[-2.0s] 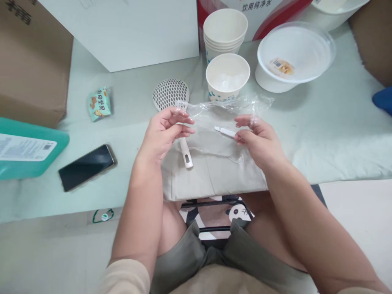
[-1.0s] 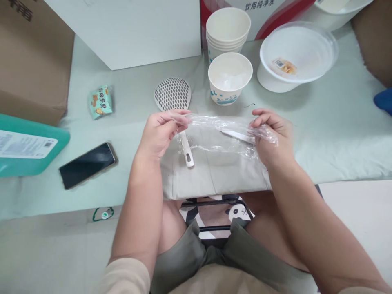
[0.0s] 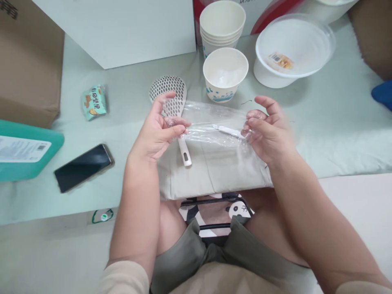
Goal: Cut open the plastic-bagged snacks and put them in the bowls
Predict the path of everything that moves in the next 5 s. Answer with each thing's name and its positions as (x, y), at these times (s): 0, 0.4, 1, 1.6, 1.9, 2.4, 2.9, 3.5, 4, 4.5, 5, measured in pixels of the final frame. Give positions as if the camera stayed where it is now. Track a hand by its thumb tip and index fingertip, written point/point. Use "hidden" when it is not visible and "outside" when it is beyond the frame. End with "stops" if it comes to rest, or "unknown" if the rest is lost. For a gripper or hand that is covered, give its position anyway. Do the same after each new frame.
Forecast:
clear plastic wrap: (214, 123) (208, 114) (209, 120) (207, 122) (208, 128) (196, 129) (195, 156) (201, 138) (213, 144) (217, 138) (214, 138)
left hand: (190, 132)/(177, 96) (184, 118)/(172, 97) (182, 108)/(180, 116) (179, 111)/(179, 115) (179, 122)/(174, 124) (174, 124)/(167, 120) (185, 140)/(183, 124) (188, 125)/(181, 102) (207, 128)/(207, 132) (214, 149)/(217, 122) (204, 131)/(221, 116)
right hand: (244, 119)/(253, 101) (232, 125)/(234, 122) (231, 124)/(230, 124) (230, 130)/(230, 123) (242, 125)/(244, 126) (218, 140)/(225, 139) (205, 154)/(199, 145) (201, 158)/(198, 168) (223, 147)/(214, 162) (229, 129)/(218, 115) (223, 161)/(208, 161)

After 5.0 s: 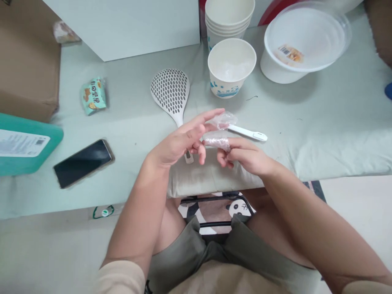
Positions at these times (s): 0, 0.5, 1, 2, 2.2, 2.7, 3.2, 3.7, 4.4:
clear plastic wrap: (218, 135) (221, 138) (226, 131) (218, 130) (218, 132) (216, 137) (216, 127) (222, 73) (231, 65)
left hand: (210, 126)/(226, 111) (211, 139)/(212, 104) (222, 147)/(232, 129) (223, 136)/(219, 131) (225, 136)/(218, 138) (224, 136)/(218, 139) (225, 130)/(222, 127) (229, 71)/(227, 75) outside/(375, 35)
right hand: (227, 159)/(211, 158) (227, 157)/(205, 132) (235, 151)/(223, 146) (217, 133)/(217, 133) (219, 130)/(218, 140) (219, 128)/(223, 130) (217, 129)/(227, 130) (242, 120)/(243, 122) (311, 95)/(305, 106)

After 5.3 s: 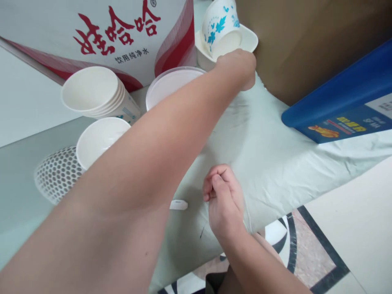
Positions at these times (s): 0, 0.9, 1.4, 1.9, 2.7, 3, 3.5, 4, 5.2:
white squarish bowl: hidden (240, 93) (231, 93) stops
paper bowl with blue leaf print: (222, 28) (223, 73) (232, 77) (59, 32) (102, 85) (90, 93) stops
clear plastic bowl holding a yellow snack: (171, 84) (171, 84) (171, 84) (171, 84) (171, 84) (171, 84) (171, 84) (188, 108) (258, 133)
round white plastic bowl: (168, 92) (168, 92) (168, 92) (168, 92) (168, 92) (168, 92) (168, 92) (168, 92) (184, 105)
right hand: (209, 175)/(207, 183) (203, 196)/(203, 209) (203, 195)/(202, 209) (160, 218)/(161, 235) (154, 219)/(156, 236) (101, 242)/(112, 253) (151, 188)/(153, 188) (180, 155)/(178, 145) (271, 222)/(283, 220)

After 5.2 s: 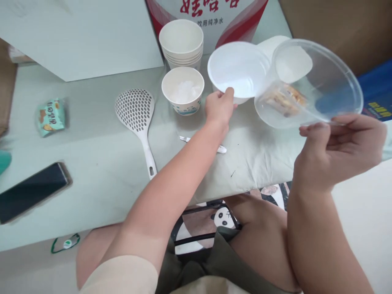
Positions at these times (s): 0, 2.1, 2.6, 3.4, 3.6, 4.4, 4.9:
clear plastic bowl holding a yellow snack: (308, 84) (223, 83) stops
round white plastic bowl: (238, 71) (281, 51) (269, 46) (257, 52) stops
green snack packet in plastic wrap: (52, 116) (52, 116) (52, 116) (52, 116) (52, 116) (57, 127) (69, 136)
left hand: (231, 89)/(228, 100) (294, 72)/(297, 81) (277, 82)/(272, 97) (206, 125)/(202, 126) (156, 141)/(160, 150) (18, 165)/(22, 167) (35, 153)/(38, 158)
right hand: (311, 130)/(321, 125) (285, 83)/(292, 74) (281, 80)/(287, 71) (227, 119)/(238, 107) (161, 144)/(174, 159) (65, 140)/(53, 122) (45, 150)/(71, 136)

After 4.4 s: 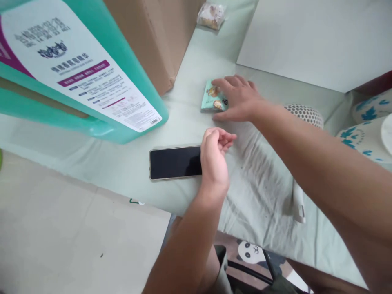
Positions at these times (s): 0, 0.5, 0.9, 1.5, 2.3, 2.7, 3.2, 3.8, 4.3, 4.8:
green snack packet in plastic wrap: (214, 96) (332, 145) outside (368, 173) (384, 207) (375, 198) (356, 186) (366, 182) (359, 176) (345, 164)
white utility knife: outside outside outside (358, 198) (391, 224) (383, 218) (364, 214) (352, 212) (345, 210) (338, 211)
left hand: (217, 131)/(223, 137) (281, 142)/(278, 149) outside/(364, 212) (358, 191)/(353, 167) outside/(383, 195) outside/(372, 184) (386, 175)/(366, 172) outside/(370, 177) (377, 212)/(366, 167) (355, 191)/(357, 154)
right hand: (213, 112)/(213, 90) (326, 155)/(303, 137) outside/(364, 210) (360, 209)/(360, 191) outside/(374, 223) outside/(364, 221) (388, 234)/(360, 220) (372, 229)/(347, 219) (365, 227)/(342, 218) (352, 225)/(340, 219)

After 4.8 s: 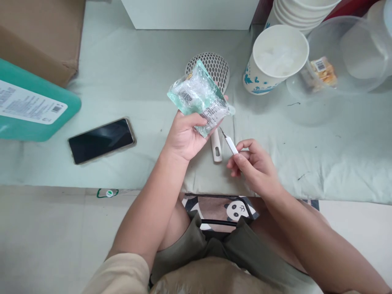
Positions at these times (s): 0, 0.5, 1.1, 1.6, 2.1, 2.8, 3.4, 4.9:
green snack packet in plastic wrap: (200, 98) (218, 111) (244, 148) (249, 139) (232, 120) (248, 134) (247, 131) (261, 138)
white utility knife: (232, 146) (270, 132) (283, 136) stops
left hand: (211, 120)/(214, 87) (232, 125)/(228, 96) (254, 162)/(254, 143) (255, 142)/(252, 133) (235, 104)/(240, 109) (259, 130)/(254, 127) (251, 124)/(246, 121) (236, 127)/(233, 131)
right hand: (232, 152)/(236, 152) (269, 137)/(274, 134) (281, 134)/(277, 141) (298, 136)/(290, 130) (246, 153)/(247, 158) (262, 137)/(270, 139) (288, 129)/(290, 125) (259, 133)/(251, 130)

